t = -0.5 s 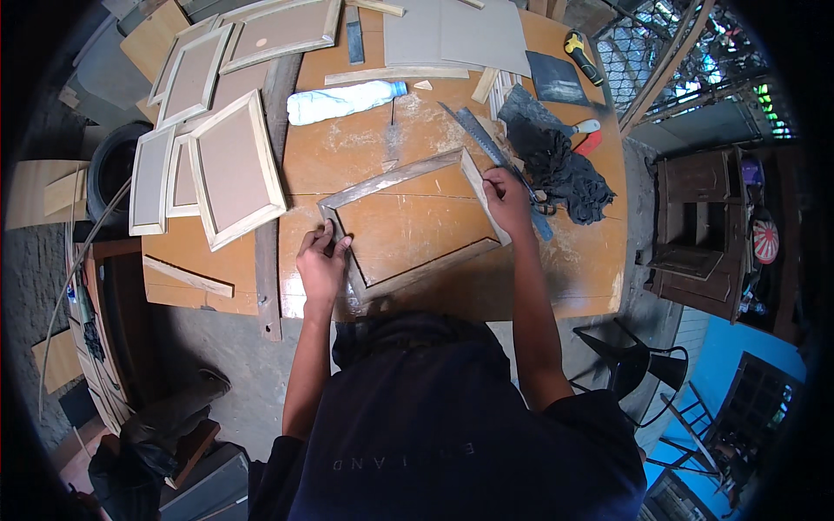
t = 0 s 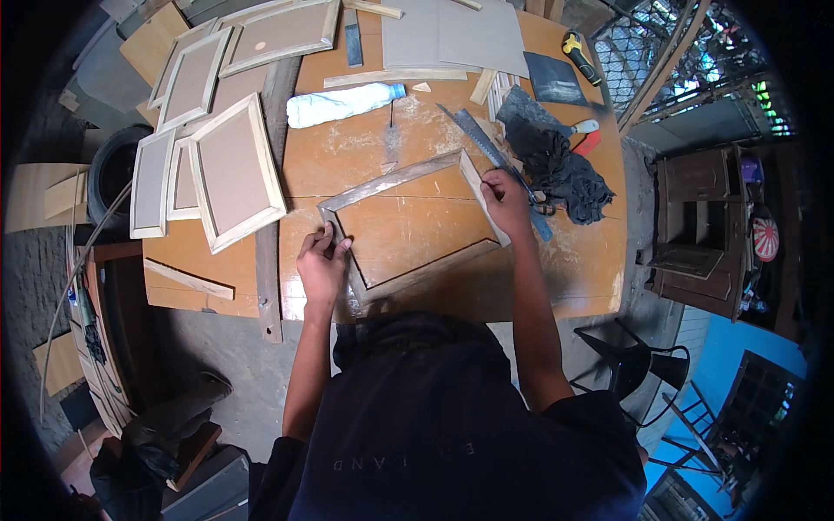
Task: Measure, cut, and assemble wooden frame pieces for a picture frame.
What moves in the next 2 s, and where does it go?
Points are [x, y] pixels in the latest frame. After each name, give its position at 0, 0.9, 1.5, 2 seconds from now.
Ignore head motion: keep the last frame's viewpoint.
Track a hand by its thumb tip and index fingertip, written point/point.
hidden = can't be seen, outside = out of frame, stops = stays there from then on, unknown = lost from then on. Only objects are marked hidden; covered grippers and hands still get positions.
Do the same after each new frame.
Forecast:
short mitered wooden frame piece: [483, 197] [484, 196] [497, 199] [496, 228]
right hand: [482, 186]/[485, 180] [476, 197]/[484, 181] [497, 215]/[502, 195] [487, 240]/[498, 222]

